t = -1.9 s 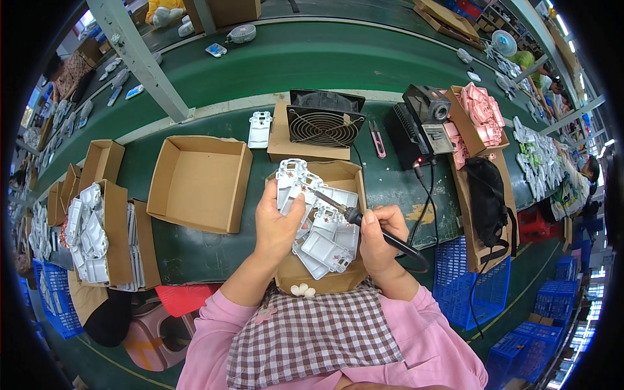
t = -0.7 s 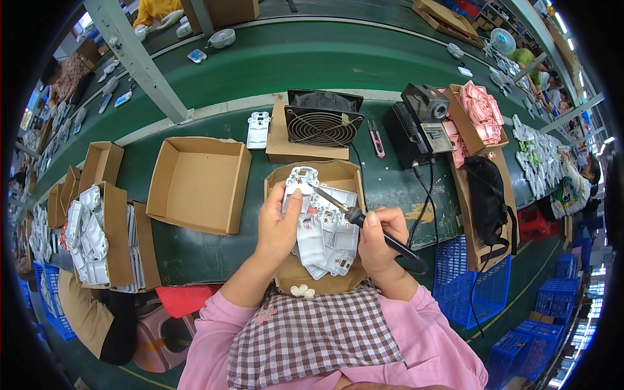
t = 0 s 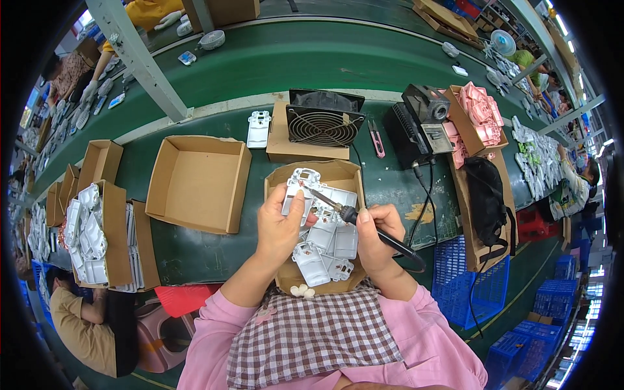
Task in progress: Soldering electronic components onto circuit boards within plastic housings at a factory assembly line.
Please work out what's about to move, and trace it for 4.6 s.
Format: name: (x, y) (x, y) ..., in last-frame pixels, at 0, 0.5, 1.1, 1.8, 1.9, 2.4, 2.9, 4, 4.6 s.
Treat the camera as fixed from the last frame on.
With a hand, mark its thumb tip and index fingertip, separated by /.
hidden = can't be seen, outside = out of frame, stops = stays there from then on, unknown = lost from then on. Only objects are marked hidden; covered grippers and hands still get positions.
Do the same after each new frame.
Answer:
black soldering iron: (361, 221) (365, 222) (363, 221) (377, 218) (373, 217) (388, 213) (437, 203) (446, 203) (451, 209)
shallow cardboard box of white housings: (317, 230) (317, 230) (317, 230) (317, 230) (317, 230) (321, 227) (310, 223) (275, 99) (288, 74)
white plastic housing: (300, 193) (302, 193) (304, 194) (304, 212) (301, 212) hidden hidden hidden hidden
left hand: (303, 193)/(307, 192) (303, 194)/(309, 193) (307, 197)/(312, 190) (294, 217)/(284, 196) (270, 228)/(258, 211) (280, 240)/(267, 236) (245, 245)/(243, 244) (189, 155)/(203, 173) (211, 125)/(221, 145)
right hand: (360, 214)/(366, 218) (365, 215)/(369, 218) (362, 213)/(366, 216) (384, 211)/(384, 216) (382, 210)/(383, 215) (399, 203)/(394, 211) (453, 198)/(444, 208) (457, 195)/(449, 204) (463, 204)/(456, 212)

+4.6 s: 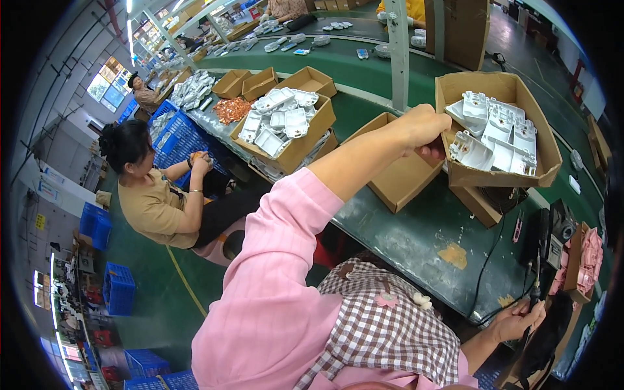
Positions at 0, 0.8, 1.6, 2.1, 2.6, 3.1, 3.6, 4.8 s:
black soldering iron: (533, 302) (530, 299) (536, 291) (517, 297) (513, 302) (478, 268) (490, 251) (458, 271)
shallow cardboard box of white housings: (495, 132) (454, 82) (421, 80) stops
shallow open cardboard tray: (395, 171) (395, 171) (395, 171) (381, 157) (422, 242) (436, 247) stops
left hand: (447, 127)/(444, 143) (441, 86)/(446, 94) (435, 88)/(437, 93) (401, 198)/(396, 188) (366, 256)/(375, 254) (257, 177)/(247, 171) (263, 178)/(268, 177) (281, 171)/(294, 176)
right hand: (543, 303)/(535, 307) (538, 298)/(532, 302) (543, 294)/(537, 299) (527, 297)/(521, 301) (523, 304)/(517, 306) (480, 266)/(483, 265) (492, 246)/(493, 247) (459, 268)/(464, 269)

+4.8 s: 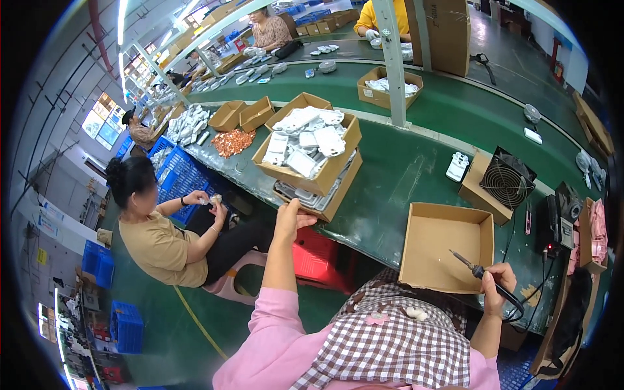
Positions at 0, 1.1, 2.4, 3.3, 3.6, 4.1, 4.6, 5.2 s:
black soldering iron: (486, 277) (488, 278) (483, 276) (498, 300) (503, 306) (504, 303) (505, 299) (503, 296)
cardboard box heaped with loose white housings: (308, 146) (332, 107) (331, 108) (353, 204) (365, 208) (392, 188) (405, 164) (405, 164)
cardboard box of neatly stacked white housings: (318, 190) (337, 144) (340, 128) stops
small empty cardboard box: (300, 105) (283, 124) (285, 117) stops
left hand: (297, 199)/(309, 203) (324, 150)/(330, 155) (287, 103)/(300, 111) (289, 216)/(309, 216) (312, 224)/(327, 224) (373, 214)/(377, 231) (411, 204)/(413, 215) (377, 152)/(378, 144)
right hand: (487, 274)/(490, 273) (489, 274)/(493, 276) (481, 273)/(485, 276) (496, 297)/(501, 297) (499, 303)/(505, 303) (503, 301)/(507, 300) (505, 298)/(509, 297) (503, 295)/(507, 294)

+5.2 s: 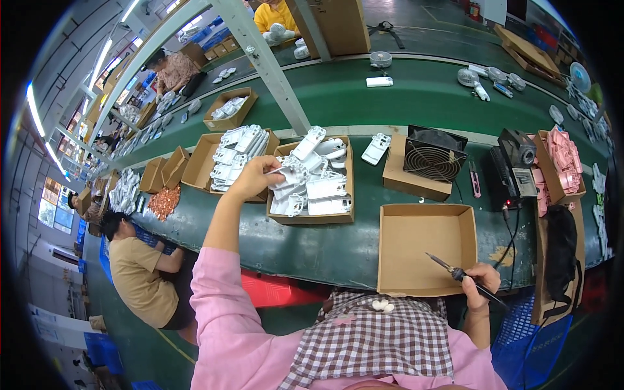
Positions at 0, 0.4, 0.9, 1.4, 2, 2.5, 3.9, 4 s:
black soldering iron: (466, 280) (465, 280) (464, 279) (464, 279) (463, 279) (463, 279) (492, 242) (492, 239)
bunch of white plastic housings: (283, 175) (292, 179) (287, 201) (288, 209) (296, 173) (300, 178) (381, 190) (390, 193)
left hand: (280, 178)/(279, 168) (292, 192)/(283, 180) (277, 205)/(282, 186) (283, 219)/(283, 197) (303, 174)/(288, 174) (304, 180)/(302, 173) (388, 205)/(385, 180) (400, 209)/(394, 184)
right hand: (464, 280)/(471, 275) (463, 280)/(470, 275) (463, 280)/(469, 275) (462, 280)/(469, 275) (462, 279)/(469, 276) (462, 279)/(469, 275) (497, 242)/(497, 240) (500, 237)/(500, 235)

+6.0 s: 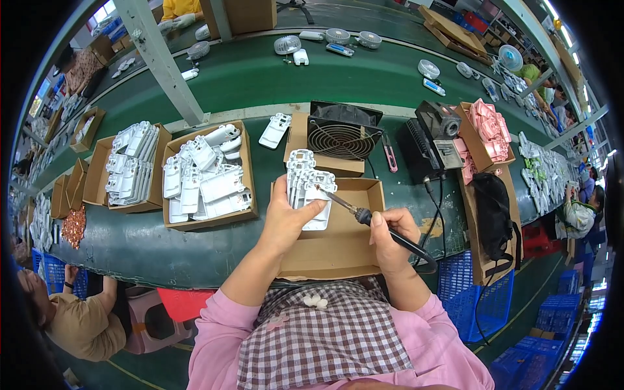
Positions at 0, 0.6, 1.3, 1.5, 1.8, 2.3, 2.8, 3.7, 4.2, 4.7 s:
black soldering iron: (375, 223) (378, 222) (376, 222) (385, 225) (388, 228) (374, 226) (373, 226) (376, 225) (386, 229) (381, 231)
left hand: (321, 201)/(304, 179) (324, 202)/(305, 177) (326, 204)/(307, 177) (328, 204)/(307, 177) (315, 196)/(304, 179) stops
right hand: (373, 216)/(378, 221) (377, 215)/(382, 219) (374, 215)/(379, 218) (385, 218)/(388, 218) (388, 222)/(391, 219) (370, 219)/(375, 222) (369, 218)/(374, 221) (376, 217)/(378, 220) (389, 224)/(390, 223) (382, 224)/(385, 225)

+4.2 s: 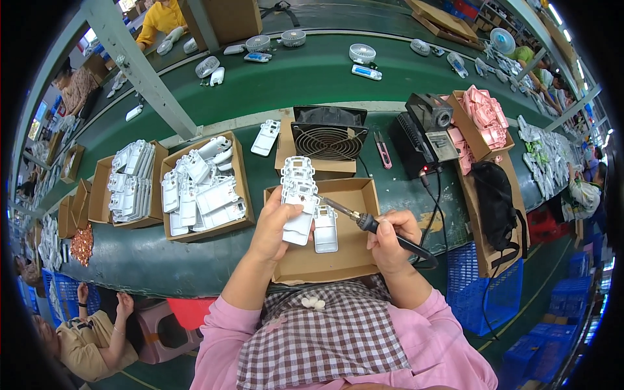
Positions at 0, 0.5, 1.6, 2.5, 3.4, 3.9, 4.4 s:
black soldering iron: (378, 228) (373, 231) (368, 228) (366, 227) (377, 227) (365, 227) (362, 227)
right hand: (380, 223)/(383, 221) (374, 224)/(377, 224) (367, 223)/(371, 223) (364, 220)/(369, 222) (378, 221)/(380, 222) (363, 220)/(367, 221) (360, 221)/(364, 223)

